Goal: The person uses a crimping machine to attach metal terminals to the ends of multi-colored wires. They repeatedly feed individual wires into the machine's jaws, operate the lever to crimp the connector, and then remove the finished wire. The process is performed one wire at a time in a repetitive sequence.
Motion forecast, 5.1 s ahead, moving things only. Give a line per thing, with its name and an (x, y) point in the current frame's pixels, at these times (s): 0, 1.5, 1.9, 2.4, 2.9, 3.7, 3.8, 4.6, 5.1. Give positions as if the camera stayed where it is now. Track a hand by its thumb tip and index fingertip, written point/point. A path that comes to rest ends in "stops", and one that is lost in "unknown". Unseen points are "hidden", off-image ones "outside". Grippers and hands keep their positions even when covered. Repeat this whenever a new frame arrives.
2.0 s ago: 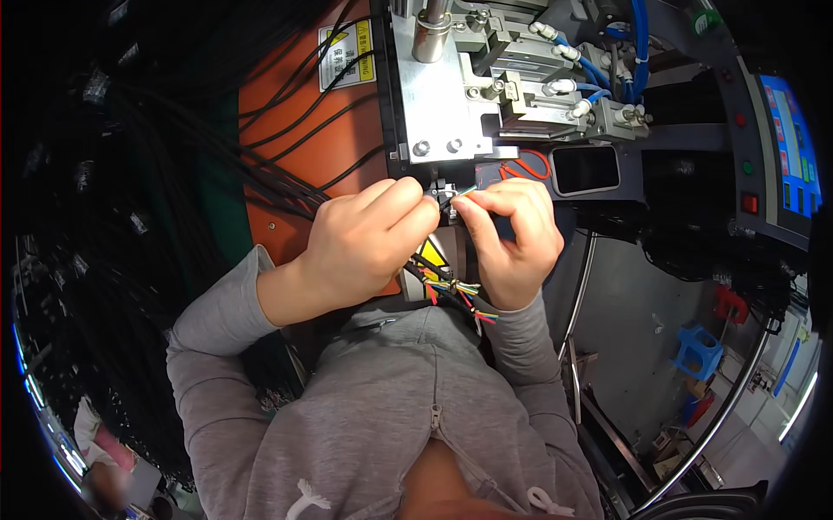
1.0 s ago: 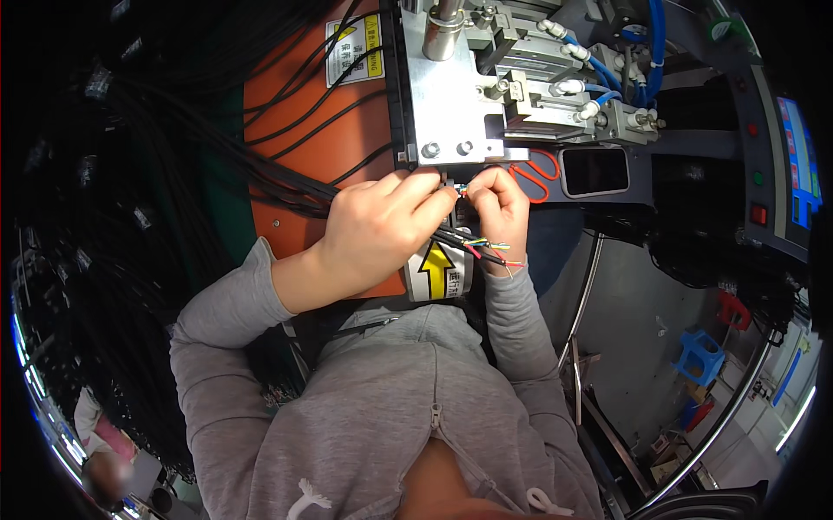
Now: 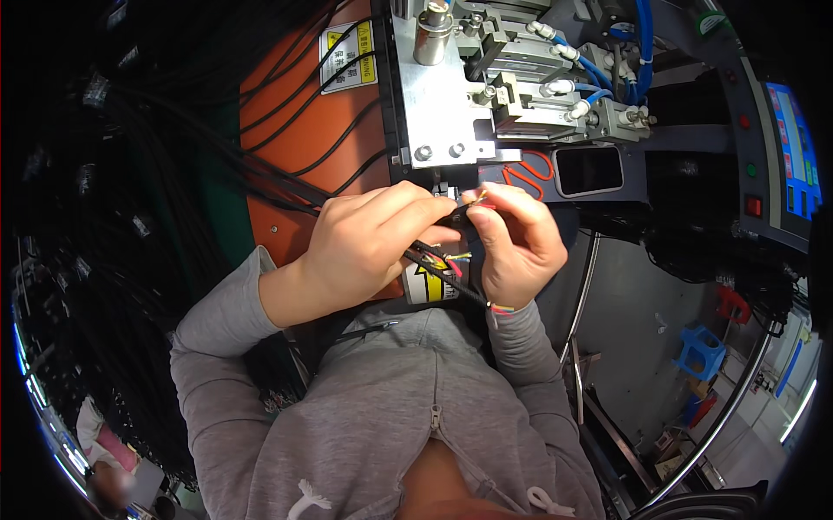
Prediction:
small bunch of black cables with colored wire ends: (423, 255) (439, 259) (440, 233) (430, 248) (418, 264) (430, 277) (430, 277) (446, 251) (439, 240)
left hand: (446, 234)/(445, 207) (418, 217)/(452, 193) (423, 214)/(444, 192) (427, 223)/(443, 192) (433, 225)/(430, 206) (427, 234)/(447, 214) (427, 234)/(450, 212) (431, 211)/(457, 192) (426, 209)/(443, 193)
right hand: (462, 211)/(483, 185) (465, 196)/(471, 200) (463, 187)/(464, 188) (456, 230)/(469, 219) (443, 216)/(463, 199) (466, 224)/(468, 220) (466, 223)/(470, 221) (464, 192)/(469, 195) (461, 188)/(461, 198)

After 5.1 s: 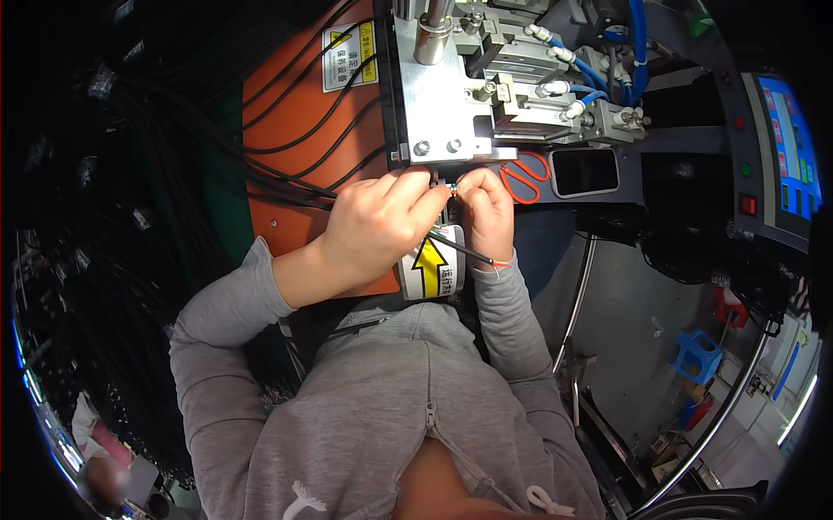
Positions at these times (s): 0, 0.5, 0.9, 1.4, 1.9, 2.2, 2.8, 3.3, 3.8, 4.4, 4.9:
small bunch of black cables with colored wire ends: (436, 238) (422, 230) (423, 230) (438, 227) (412, 252) (409, 263) (434, 259) (440, 246) (415, 248) (441, 247) (419, 252)
left hand: (423, 207)/(440, 191) (385, 204)/(390, 192) (411, 220)/(430, 197) (426, 226)/(458, 186) (436, 223)/(433, 206) (432, 220)/(429, 209) (420, 221)/(448, 193) (425, 211)/(438, 191) (390, 216)/(403, 198) (419, 234)/(439, 201) (423, 211)/(421, 204)
right hand: (458, 187)/(458, 196) (441, 217)/(433, 198) (450, 231)/(457, 213) (448, 228)/(464, 218) (450, 202)/(457, 189) (457, 194)/(474, 190) (466, 188)/(470, 188) (464, 186)/(461, 193) (461, 186)/(466, 178) (442, 226)/(459, 209) (449, 195)/(465, 194)

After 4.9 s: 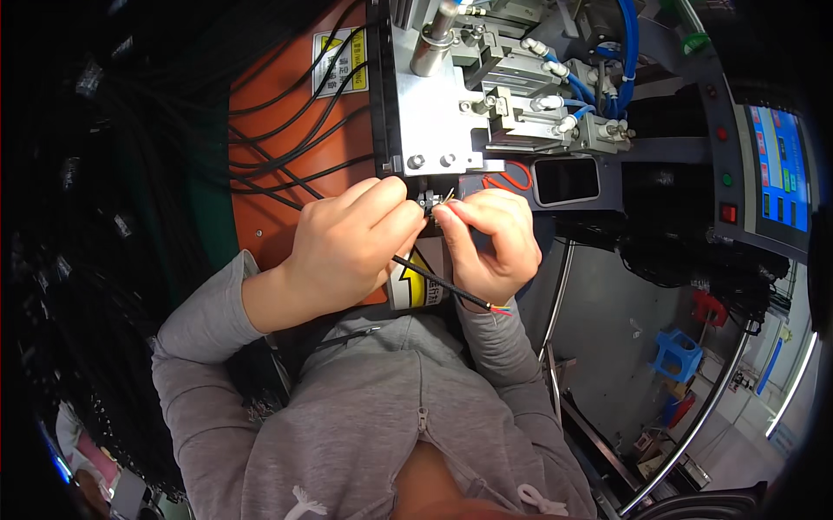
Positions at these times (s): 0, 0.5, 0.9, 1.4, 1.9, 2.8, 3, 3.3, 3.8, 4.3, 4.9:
small bunch of black cables with colored wire ends: (406, 264) (426, 262) (425, 265) (422, 263) (421, 254) (428, 231) (428, 225) (441, 229) (430, 204) (432, 202) (309, 213)
left hand: (409, 222)/(409, 215) (408, 224)/(434, 206) (408, 219)/(437, 200) (403, 223)/(430, 204) (387, 225)/(397, 207) (420, 240)/(414, 225) (415, 242)/(405, 237) (409, 249)/(429, 220) (412, 229)/(431, 209) (417, 225)/(432, 210) (368, 218)/(366, 212)
right hand: (436, 206)/(452, 206) (453, 198)/(459, 198) (447, 200)/(451, 203) (448, 199)/(451, 203) (457, 201)/(465, 194) (427, 232)/(442, 209) (432, 219)/(451, 216) (455, 234)/(463, 235) (449, 204)/(454, 204) (443, 199)/(445, 203) (501, 191)/(498, 196)

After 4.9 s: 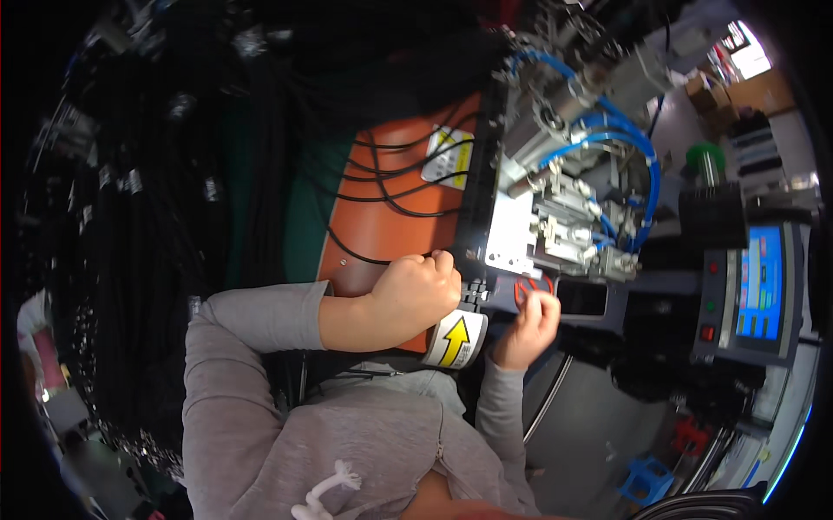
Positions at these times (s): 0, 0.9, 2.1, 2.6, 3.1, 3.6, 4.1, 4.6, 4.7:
thick bundle of black cables with connectors: (423, 81) (470, 54) (400, 30) (419, 33) (404, 1) stops
large bunch of black cables with colored wire ends: (264, 221) (264, 221) (264, 221) (264, 221) (264, 221) (264, 221) (316, 184) (316, 222) (315, 221)
left hand: (428, 284)/(429, 279) (467, 95)/(462, 71) (423, 40)/(412, 10) (431, 34)/outside unknown
right hand: (532, 295)/(528, 298) (425, 336)/(435, 333) (453, 357)/(457, 367) (466, 360)/(467, 367) (448, 355)/(451, 361) (439, 326)/(448, 328) (320, 145)/(333, 133) (299, 197)/(295, 198) (304, 192)/(298, 194)

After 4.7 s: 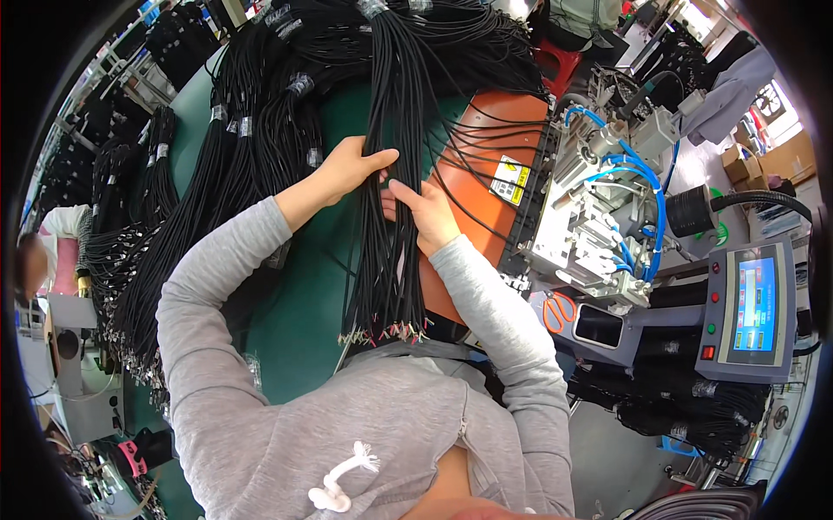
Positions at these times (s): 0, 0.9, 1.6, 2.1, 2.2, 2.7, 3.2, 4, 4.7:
large bunch of black cables with colored wire ends: (393, 208) (488, 271) (511, 296) (523, 285) (520, 286) (513, 298) (512, 304) (510, 299) (481, 278)
left hand: (393, 155)/(386, 162) (467, 292)/(502, 285) (494, 307)/(508, 298) (513, 297)/(522, 286) (511, 299)/(521, 284) (504, 304)/(507, 292) (499, 297)/(519, 292) (498, 289)/(518, 285) (451, 251)/(477, 249)
right hand: (393, 181)/(386, 183) (527, 300)/(476, 292) (515, 328)/(525, 316) (526, 291)/(547, 284) (523, 293)/(537, 284) (521, 291)/(532, 295) (529, 310)/(529, 315) (523, 294)/(521, 297) (514, 271)/(519, 275)

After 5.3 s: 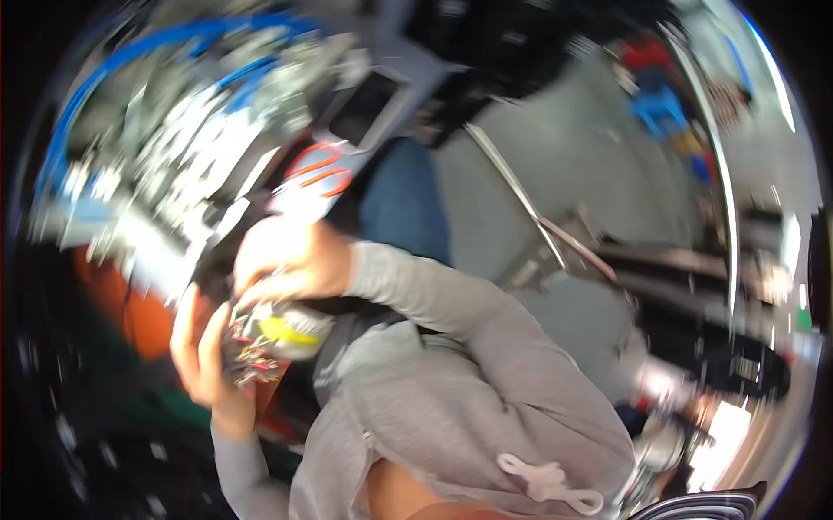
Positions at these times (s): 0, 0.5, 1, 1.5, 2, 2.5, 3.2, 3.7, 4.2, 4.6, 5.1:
large bunch of black cables with colored wire ends: (237, 348) (262, 348) (282, 330) (296, 312) (289, 296) (279, 327) (277, 331) (292, 314) (295, 307) (279, 306) (278, 323)
left hand: (238, 328)/(218, 303) (262, 327)/(232, 313) (258, 317)/(244, 298) (262, 306)/(255, 277) (256, 300)/(248, 278) (256, 312)/(239, 275) (260, 307)/(242, 304) (263, 308)/(256, 278) (258, 301)/(252, 274) (255, 303)/(246, 283) (262, 314)/(249, 299)
right hand: (250, 307)/(250, 291) (250, 302)/(238, 287) (261, 283)/(260, 271) (270, 255)/(270, 253) (275, 248)/(279, 252) (279, 291)/(262, 280) (256, 281)/(251, 269) (268, 260)/(269, 251) (272, 251)/(277, 250) (259, 261)/(255, 253) (296, 303)/(271, 296)

